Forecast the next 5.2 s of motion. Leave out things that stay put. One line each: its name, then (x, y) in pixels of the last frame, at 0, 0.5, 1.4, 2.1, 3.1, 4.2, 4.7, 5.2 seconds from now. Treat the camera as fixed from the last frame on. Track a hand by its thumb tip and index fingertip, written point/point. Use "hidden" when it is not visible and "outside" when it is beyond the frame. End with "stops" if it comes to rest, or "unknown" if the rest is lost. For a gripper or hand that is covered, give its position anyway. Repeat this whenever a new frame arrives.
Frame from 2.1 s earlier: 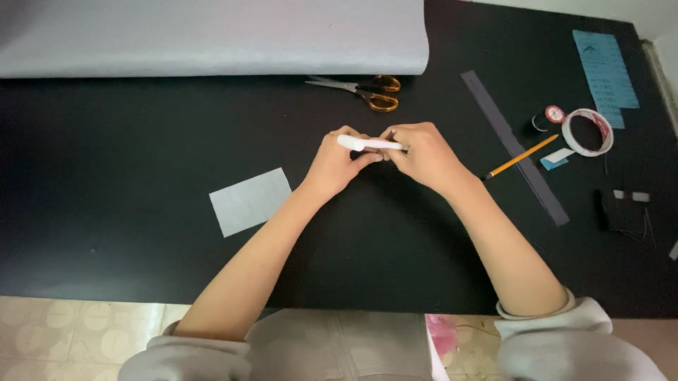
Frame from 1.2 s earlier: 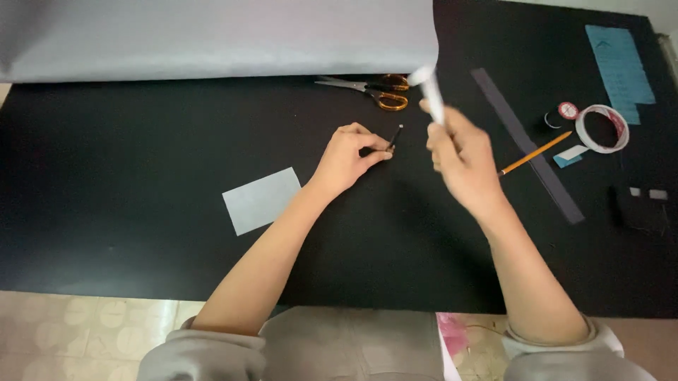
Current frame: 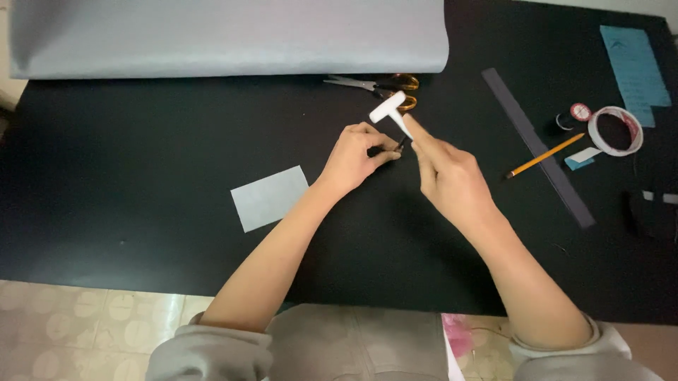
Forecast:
small white mallet: (396, 117) (400, 116) (425, 99) (404, 135) (415, 177) (390, 154) (407, 152) (395, 154)
black metal punch tool: (403, 143) (402, 142) (404, 139) (408, 153) (411, 166) (409, 151) stops
right hand: (416, 150)/(407, 121) (422, 151)/(412, 122) (444, 134)/(436, 117) (411, 148)/(414, 154) (430, 174)/(420, 166) (414, 157)/(413, 155) (419, 154)/(416, 155) (408, 158)/(408, 162)

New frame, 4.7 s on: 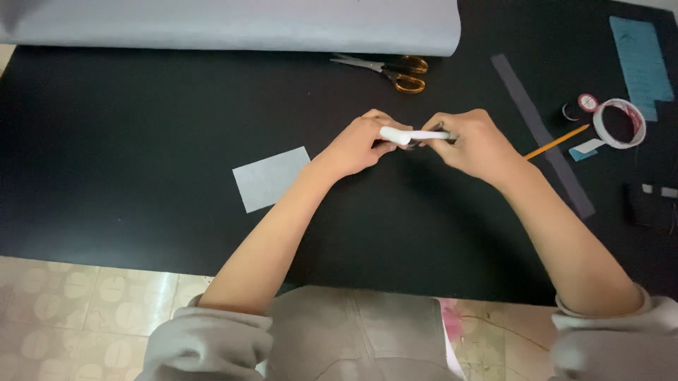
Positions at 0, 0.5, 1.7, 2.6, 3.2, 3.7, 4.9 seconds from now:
small white mallet: (414, 135) (403, 137) (436, 100) (427, 107) (424, 108) (420, 105) (431, 96)
black metal punch tool: (420, 141) (418, 136) (419, 120) (419, 129) stops
left hand: (398, 148)/(407, 139) (397, 149)/(408, 140) (415, 141)/(416, 134) stops
right hand: (427, 137)/(424, 139) (416, 141)/(416, 146) (442, 120)/(437, 109) (440, 125)/(433, 105) (442, 131)/(430, 109) (441, 131)/(432, 109) (447, 130)/(438, 129)

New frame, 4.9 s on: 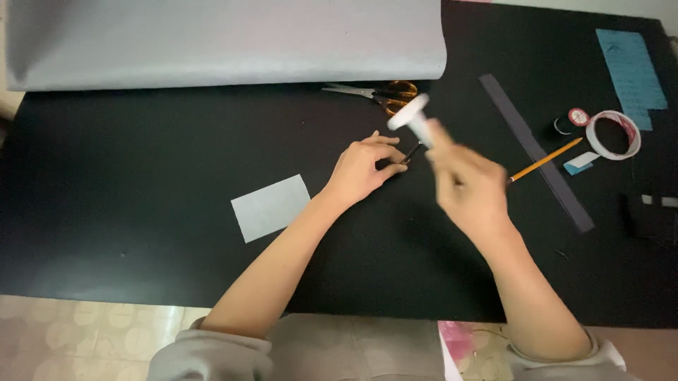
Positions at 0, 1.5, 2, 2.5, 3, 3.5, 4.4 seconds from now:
small white mallet: (416, 122) (445, 110) (443, 115) (425, 136) (406, 149) (451, 135) (387, 151)
right hand: (435, 154)/(426, 153) (461, 151)/(459, 121) (454, 151)/(458, 108) (420, 148)/(422, 160) (412, 159)/(412, 162) (431, 146)/(433, 150) (407, 158)/(404, 154)

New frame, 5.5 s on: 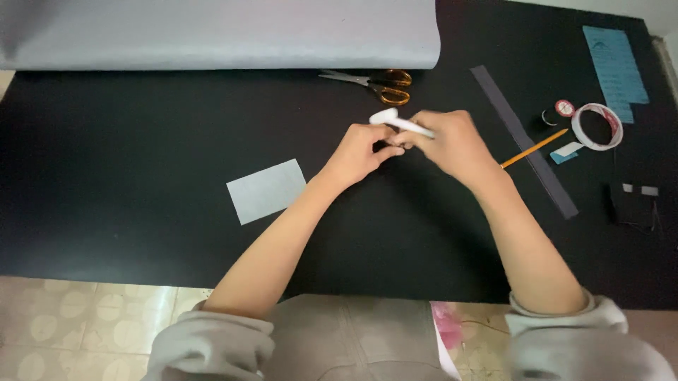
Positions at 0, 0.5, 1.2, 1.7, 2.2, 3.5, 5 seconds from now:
small white mallet: (402, 124) (428, 94) (438, 85) (405, 125) (411, 117) (414, 102) (434, 91)
left hand: (404, 153)/(401, 146) (394, 149)/(390, 152) (394, 149)/(389, 156) (390, 145)/(394, 150) (393, 148)/(398, 151) (394, 146)/(395, 142) (393, 145)/(396, 142)
right hand: (396, 140)/(405, 136) (452, 115)/(433, 95) (452, 112)/(441, 90) (415, 142)/(409, 136) (423, 132)/(417, 122) (429, 132)/(425, 119) (443, 133)/(441, 108)

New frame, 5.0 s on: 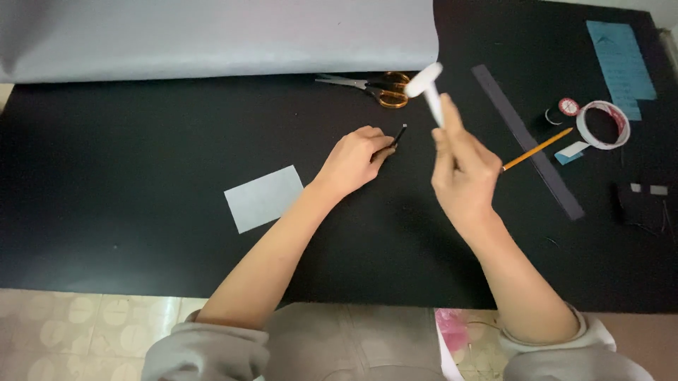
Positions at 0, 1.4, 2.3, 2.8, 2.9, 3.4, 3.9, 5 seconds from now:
small white mallet: (431, 94) (412, 126) (425, 125) (413, 135) (425, 120) (406, 141) (429, 118) (376, 147)
black metal punch tool: (399, 135) (406, 144) (406, 150) (406, 152) (406, 152) (405, 154) (406, 152) (388, 136)
left hand: (392, 149)/(395, 145) (397, 155)/(400, 148) (394, 163)/(398, 153) (396, 164)/(397, 153) (395, 163)/(399, 154) (394, 163)/(397, 155) (399, 170)/(395, 147) (375, 145)/(380, 144)
right hand: (442, 137)/(439, 112) (410, 138)/(415, 146) (417, 132)/(417, 143) (417, 136)/(410, 148) (423, 125)/(416, 139) (411, 140)/(409, 152) (414, 126)/(416, 141) (382, 141)/(394, 139)

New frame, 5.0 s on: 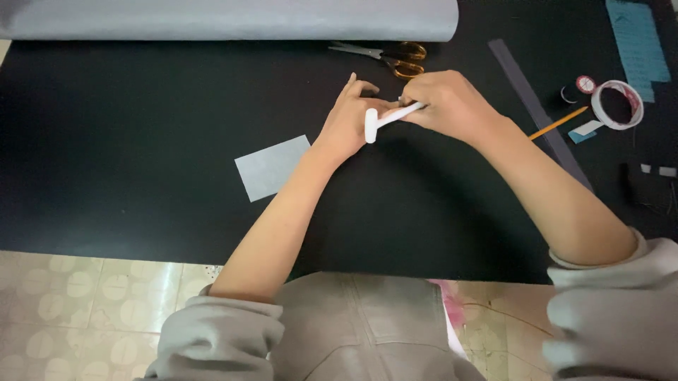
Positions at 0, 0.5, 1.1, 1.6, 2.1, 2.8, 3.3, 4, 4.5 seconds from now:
small white mallet: (390, 117) (397, 106) (423, 98) (398, 103) (405, 102) (437, 72) (425, 79) (423, 76) (426, 68)
black metal punch tool: (403, 106) (407, 110) (415, 113) (409, 112) (411, 110) stops
left hand: (387, 117)/(392, 116) (380, 121)/(400, 113) (390, 115)/(394, 116) (381, 118)/(385, 116) (394, 122)/(395, 115) (410, 123)/(410, 117) stops
right hand: (397, 111)/(410, 110) (408, 112)/(410, 108) (417, 101)/(424, 105) (409, 108)/(412, 106) (409, 108)/(417, 109) (447, 105)/(446, 68) (438, 109)/(432, 81) (438, 117)/(426, 108) (438, 114)/(428, 98)

